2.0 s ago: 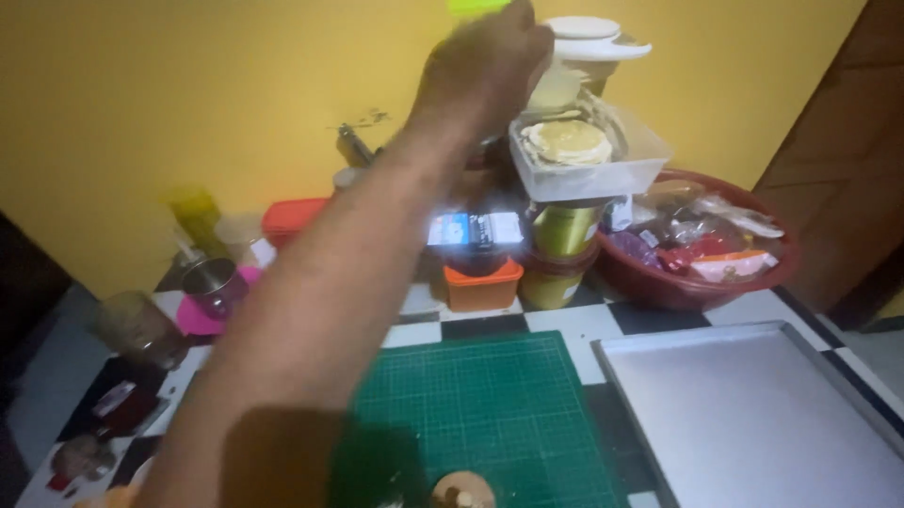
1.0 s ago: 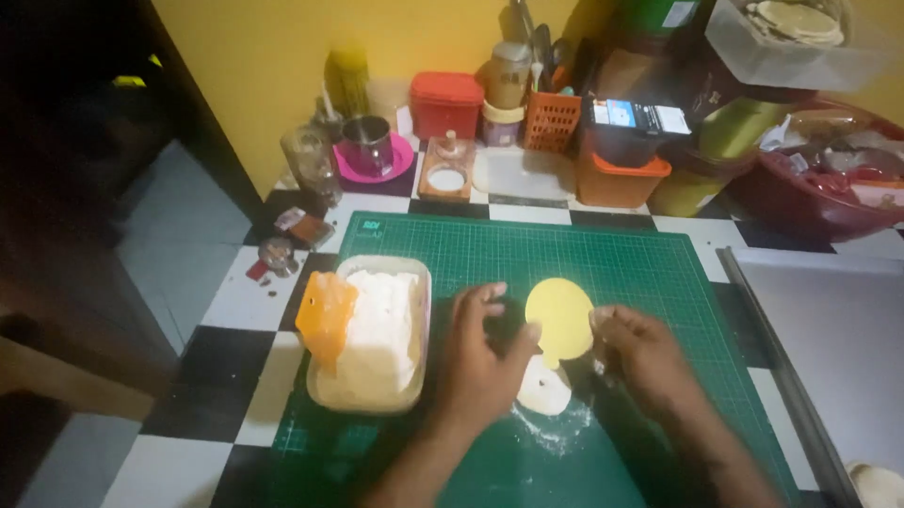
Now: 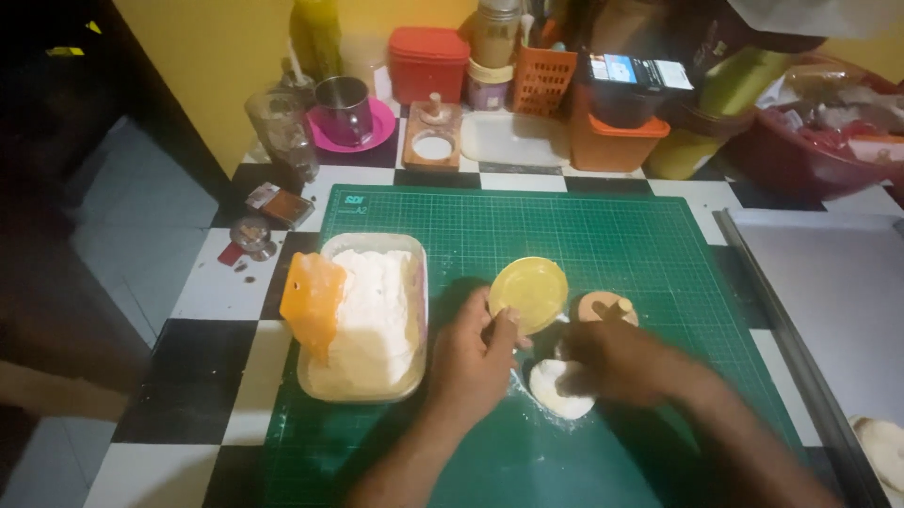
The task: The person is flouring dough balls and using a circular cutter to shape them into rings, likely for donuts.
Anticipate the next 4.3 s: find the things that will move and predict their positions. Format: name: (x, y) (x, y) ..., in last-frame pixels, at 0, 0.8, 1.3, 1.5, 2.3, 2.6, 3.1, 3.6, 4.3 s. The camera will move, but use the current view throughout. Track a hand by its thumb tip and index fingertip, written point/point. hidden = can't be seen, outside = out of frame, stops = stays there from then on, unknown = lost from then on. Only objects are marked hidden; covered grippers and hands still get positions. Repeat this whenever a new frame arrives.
round yellow plastic lid: (528, 295) (555, 326) (552, 329) (548, 334) (554, 341) (552, 341) (551, 339) (555, 336) (552, 329)
flat dough disc with center hole: (561, 388) (559, 327) (554, 328) (549, 334) (555, 341) (554, 341) (552, 337) (556, 335) (554, 326)
left hand: (510, 311)/(514, 310) (547, 357)/(535, 298) (549, 341)/(534, 300) (548, 341)/(536, 304) (546, 341)/(536, 300) (547, 345)/(532, 299) (557, 355)/(535, 299) (545, 339)/(536, 301) (523, 319)/(528, 294)
right hand: (564, 385)/(559, 372) (556, 324)/(558, 313) (553, 315)/(554, 301) (550, 316)/(551, 305) (554, 325)/(548, 317) (555, 321)/(544, 309) (551, 313)/(546, 300) (556, 285)/(557, 294) (590, 300)/(576, 317)

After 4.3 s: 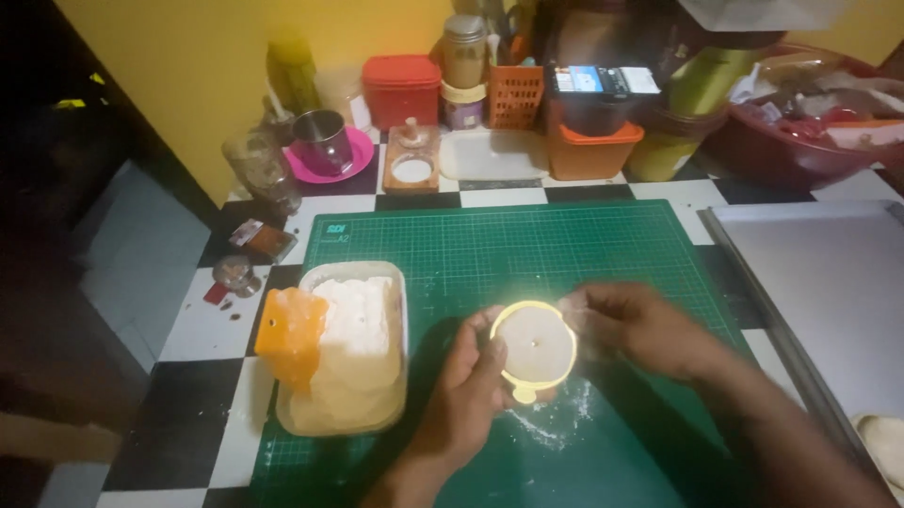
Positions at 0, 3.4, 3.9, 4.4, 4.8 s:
right hand: (570, 314)/(559, 331) (816, 335)/(800, 332) unknown

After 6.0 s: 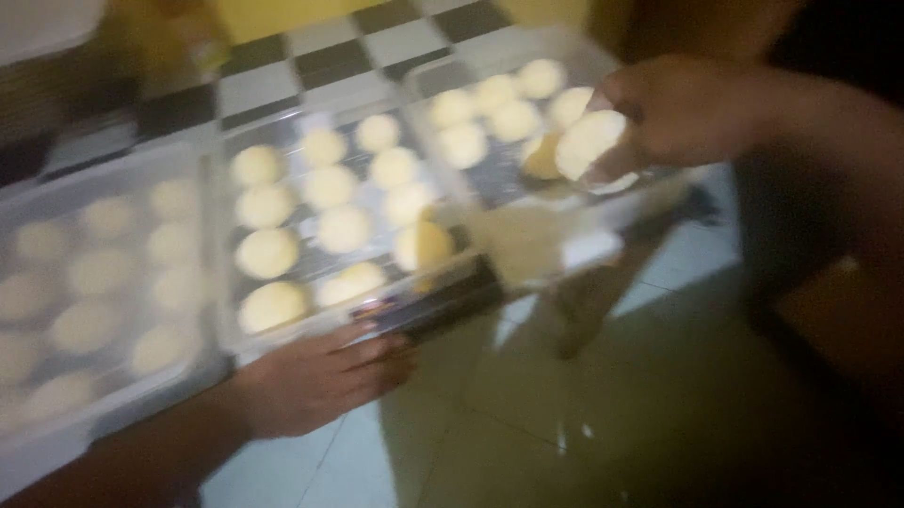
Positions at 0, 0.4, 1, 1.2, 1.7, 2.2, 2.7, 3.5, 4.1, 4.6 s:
pale dough ball: (593, 147) outside outside outside outside outside outside outside outside outside
left hand: (363, 387)/(404, 371) (404, 336)/(420, 314) (656, 421)/(669, 382) outside outside outside outside outside outside outside
right hand: (594, 187)/(590, 160) outside outside outside outside outside outside outside outside outside

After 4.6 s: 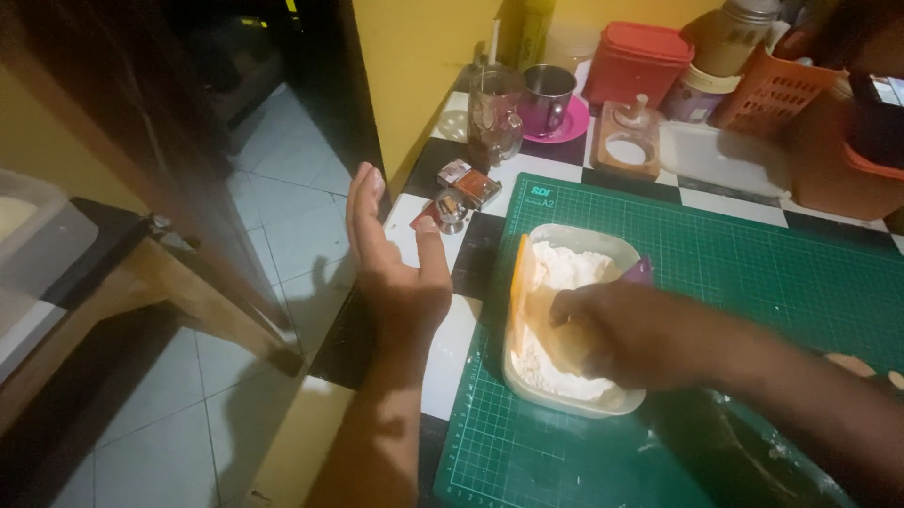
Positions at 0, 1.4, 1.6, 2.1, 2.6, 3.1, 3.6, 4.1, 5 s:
pale dough ball: (573, 343) outside stops
round wooden press with peg handle: (850, 367) (850, 367) (850, 367) (850, 367) (850, 367) (833, 391) (762, 407) (762, 414) (756, 413)
left hand: (420, 222)/(376, 172) (420, 233)/(394, 180) (422, 235)/(396, 184) (425, 236)/(403, 181) (441, 242)/(423, 186) (782, 301)/(789, 219) (744, 331)/(751, 261) (741, 331)/(731, 253) (735, 331)/(736, 259)
right hand: (587, 364)/(561, 342) (780, 403)/(757, 387) (789, 389)/(758, 379) (785, 407)/(764, 386) (862, 373)/(850, 337) (854, 384)/(820, 382) (769, 408)/(758, 392) (769, 416)/(753, 404) (766, 409)/(753, 403)

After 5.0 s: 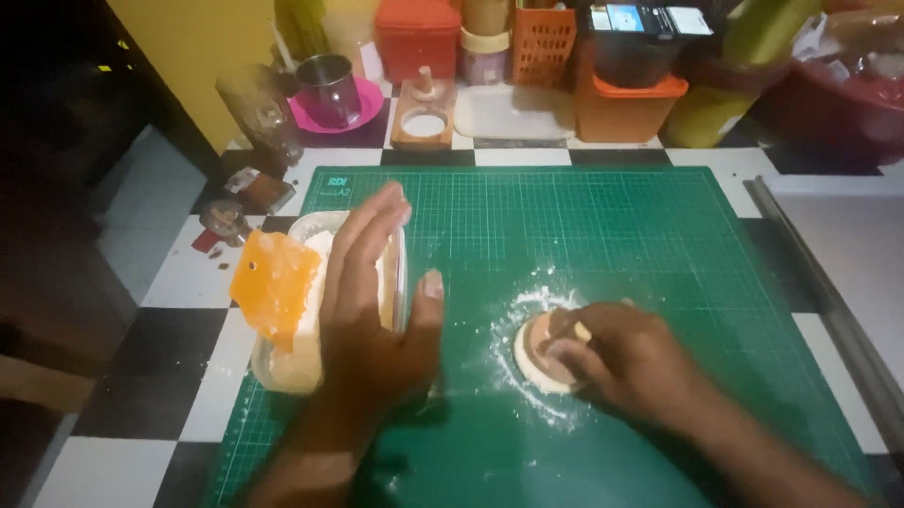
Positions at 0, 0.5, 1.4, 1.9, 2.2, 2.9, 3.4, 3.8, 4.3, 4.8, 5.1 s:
round wooden press with peg handle: (559, 346) (560, 343) (550, 351) (549, 349) (556, 348) (583, 325) (559, 346) (550, 354) (554, 349) stops
left hand: (426, 280)/(406, 210) (429, 281)/(411, 212) (431, 282)/(415, 211) (434, 288)/(422, 218) (432, 285)/(421, 218) (433, 283)/(422, 220) (436, 285)/(428, 222) (437, 288)/(431, 224) (440, 286)/(436, 227) stops
right hand: (562, 340)/(558, 337) (564, 352)/(558, 337) (549, 358)/(550, 349) (551, 363)/(545, 348) (556, 352)/(553, 341) (581, 331)/(573, 324) (556, 353)/(551, 336) (551, 359)/(544, 346) (555, 354)/(551, 341) (550, 355)/(547, 346) (555, 345)/(550, 332)

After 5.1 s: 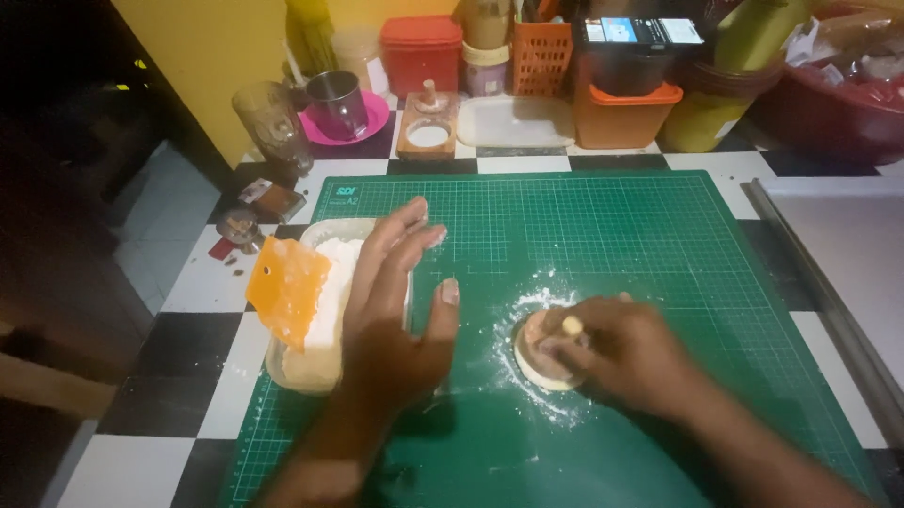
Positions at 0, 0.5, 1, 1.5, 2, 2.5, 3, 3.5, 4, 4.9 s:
round wooden press with peg handle: (554, 341) (636, 282) (631, 284) (572, 334) (557, 338) (558, 338) (601, 274) stops
plastic flour tub with orange scraper: (340, 305) (349, 301) (359, 279) (352, 271) stops
left hand: (442, 285)/(440, 230) (395, 315)/(385, 271) (397, 290)/(388, 246) (453, 259)/(448, 207) (438, 268)/(435, 216) (445, 272)/(444, 222) (460, 278)/(453, 231) stops
right hand: (555, 341)/(550, 330) (634, 281)/(649, 243) (624, 311)/(614, 297) (581, 333)/(572, 324) (572, 346)/(560, 329) (577, 350)/(568, 332) (631, 283)/(639, 258) (585, 372)/(562, 356) (573, 383)/(586, 389) (567, 370)/(567, 369)

